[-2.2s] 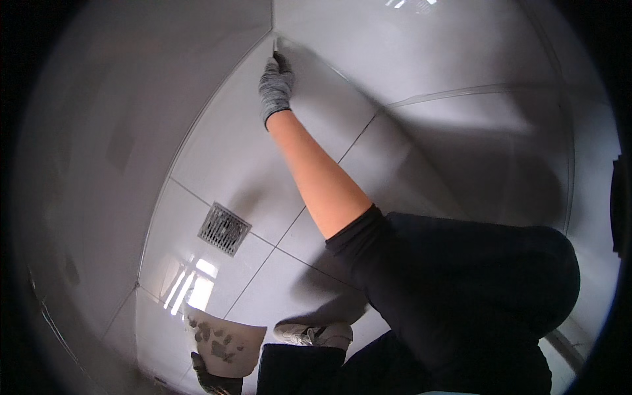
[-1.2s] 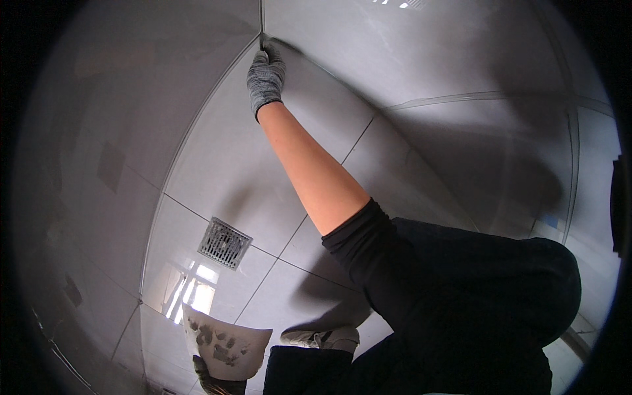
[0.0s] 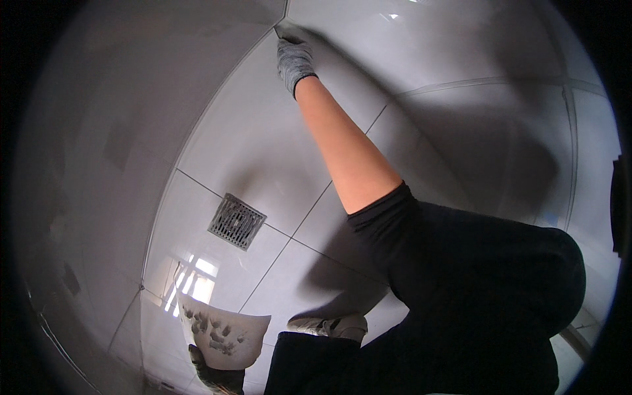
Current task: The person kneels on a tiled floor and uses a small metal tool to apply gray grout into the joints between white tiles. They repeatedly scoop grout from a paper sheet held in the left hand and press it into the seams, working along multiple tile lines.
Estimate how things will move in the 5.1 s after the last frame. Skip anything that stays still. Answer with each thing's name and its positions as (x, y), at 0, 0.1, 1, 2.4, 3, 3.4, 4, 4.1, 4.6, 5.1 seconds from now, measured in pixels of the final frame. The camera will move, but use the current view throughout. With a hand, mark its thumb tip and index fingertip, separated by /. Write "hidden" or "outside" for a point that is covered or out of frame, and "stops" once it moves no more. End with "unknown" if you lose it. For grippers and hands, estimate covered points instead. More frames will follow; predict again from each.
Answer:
white paper sheet with grout smears: (223, 335) (222, 337) (217, 348) (224, 348) stops
small metal grout spatula: (279, 36) (274, 38) (227, 108) (192, 161) (190, 160) (182, 171) (189, 166) stops
left hand: (189, 348)/(202, 320) (189, 351)/(201, 323) (197, 368)/(201, 347) (214, 366)/(214, 349) (213, 365)/(214, 348) unknown
right hand: (279, 41)/(279, 38) (275, 46)/(274, 44) (226, 119)/(226, 112) (192, 172)/(196, 158) (189, 168)/(192, 156) (183, 181)/(186, 167) (190, 173)/(192, 160) (187, 172)/(190, 161) (189, 179)/(191, 166) (188, 176)/(187, 167)

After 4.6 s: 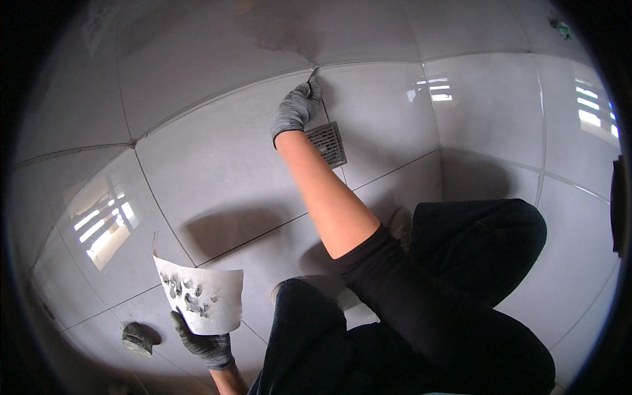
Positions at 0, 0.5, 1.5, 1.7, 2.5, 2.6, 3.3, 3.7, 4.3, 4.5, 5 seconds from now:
white paper sheet with grout smears: (203, 297) (202, 297) (203, 297) (203, 296) (203, 295) (202, 295) (166, 223) (197, 191) (243, 190) (234, 189) (227, 237)
small metal grout spatula: (311, 78) (307, 78) (259, 94) (243, 97) (176, 111) (173, 110) (143, 194) (214, 176) (294, 129) (325, 120) (261, 249)
left hand: (172, 316)/(181, 290) (171, 314)/(181, 291) (179, 319)/(185, 294) (181, 318)/(187, 295) (182, 318)/(186, 297) (181, 318)/(185, 297) (148, 254)/(155, 225) (168, 217)/(182, 187) (205, 217)/(224, 186) (201, 221)/(213, 188) (205, 279)/(204, 241)
right hand: (306, 85)/(312, 78) (305, 82)/(305, 76) (250, 104)/(258, 94) (236, 105)/(243, 95) (173, 119)/(179, 111) (170, 119)/(176, 110) (156, 192)/(155, 188) (226, 174)/(228, 159) (317, 124)/(309, 115) (333, 132)/(309, 114) (289, 229)/(265, 240)

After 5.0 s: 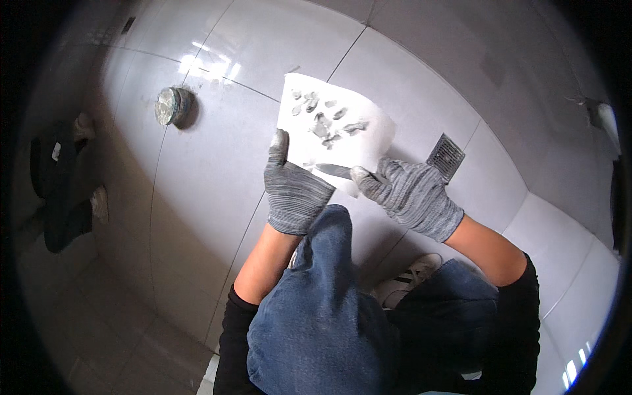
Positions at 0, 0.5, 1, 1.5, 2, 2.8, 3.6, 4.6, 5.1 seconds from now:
white paper sheet with grout smears: (332, 130) (305, 94) (270, 89) (287, 78) (240, 106) (169, 52) (192, 87) (198, 90) (197, 86)
small metal grout spatula: (339, 172) (307, 150) (430, 183) (440, 189) (328, 81) (281, 30) (284, 13) (290, 19) (385, 58)
left hand: (274, 131)/(310, 112) (261, 108)/(291, 85) (232, 96)/(265, 76) (255, 85)/(297, 69) (206, 117)/(240, 98) (136, 69)/(176, 53) (165, 97)/(184, 84) (171, 94)/(193, 84) (168, 91)/(188, 79)
right hand: (376, 187)/(354, 168) (328, 170)/(326, 158) (442, 189)/(442, 201) (436, 212)/(430, 219) (327, 96)/(327, 104) (290, 36)/(296, 38) (285, 18)/(292, 17) (288, 26)/(289, 32) (382, 62)/(370, 63)

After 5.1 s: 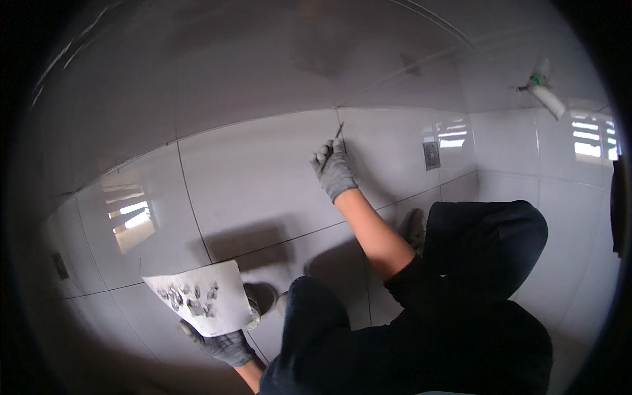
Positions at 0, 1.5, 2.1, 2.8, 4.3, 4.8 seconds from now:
white paper sheet with grout smears: (202, 298) (190, 307) (188, 309) (190, 309) (195, 311) (200, 310)
small metal grout spatula: (339, 131) (305, 118) (306, 116) (294, 118) (291, 118) (274, 117)
left hand: (182, 329)/(183, 298) (168, 327)/(171, 306) (175, 328)/(166, 313) (174, 327)/(166, 311) (172, 333)/(172, 311) (170, 330)/(179, 305)
right hand: (338, 137)/(330, 145) (300, 124)/(291, 124) (302, 119)/(290, 121) (287, 120)/(275, 125) (285, 119)/(271, 124) (270, 120)/(257, 125)

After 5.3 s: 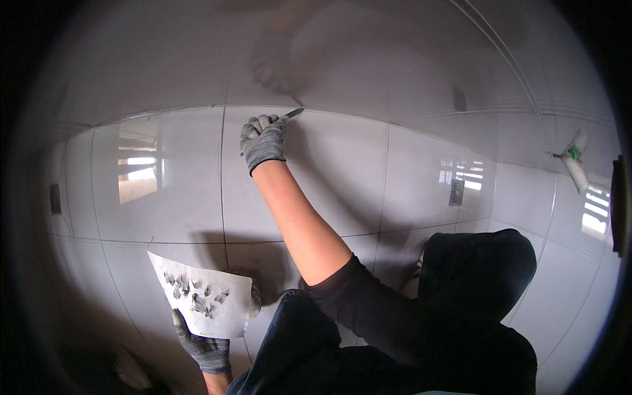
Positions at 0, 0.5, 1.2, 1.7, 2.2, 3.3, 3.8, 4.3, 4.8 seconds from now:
white paper sheet with grout smears: (204, 296) (204, 299) (204, 303) (196, 289) (233, 276) (294, 215) (305, 216) (304, 225) (328, 220)
small metal grout spatula: (292, 114) (244, 108) (128, 135) (209, 283) (267, 289) (334, 234) (340, 225) (360, 221) (357, 221)
right hand: (288, 115)/(273, 119) (238, 107)/(224, 115) (126, 141)/(134, 149) (227, 279)/(217, 268) (294, 295)/(303, 281) (355, 237)/(358, 237) (361, 245)/(345, 233) (381, 225)/(376, 219) (384, 220)/(374, 210)

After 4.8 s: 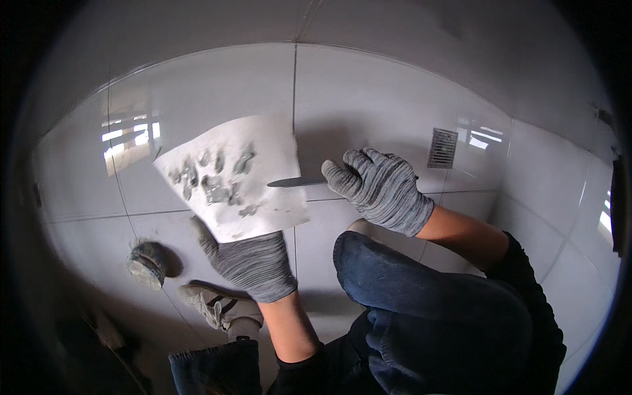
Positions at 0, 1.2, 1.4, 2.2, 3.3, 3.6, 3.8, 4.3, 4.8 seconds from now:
white paper sheet with grout smears: (237, 178) (224, 212) (223, 214) (227, 212) (224, 214) (227, 216) (227, 218) (228, 219) hidden
small metal grout spatula: (299, 182) (301, 61) (290, 56) (273, 56) (272, 58) (277, 59) (283, 60) (297, 61) (305, 61)
left hand: (197, 223)/(203, 189) (194, 248)/(201, 210) (192, 249)/(201, 211) (193, 244)/(203, 209) (193, 249)/(200, 212) (194, 250)/(202, 214) stops
right hand: (351, 184)/(332, 164) (313, 76)/(323, 63) (302, 72)/(312, 61) (287, 69)/(292, 55) (285, 72)/(293, 60) (290, 72)/(298, 61) (297, 73)/(303, 62) (311, 72)/(317, 64) (320, 71)/(325, 66)

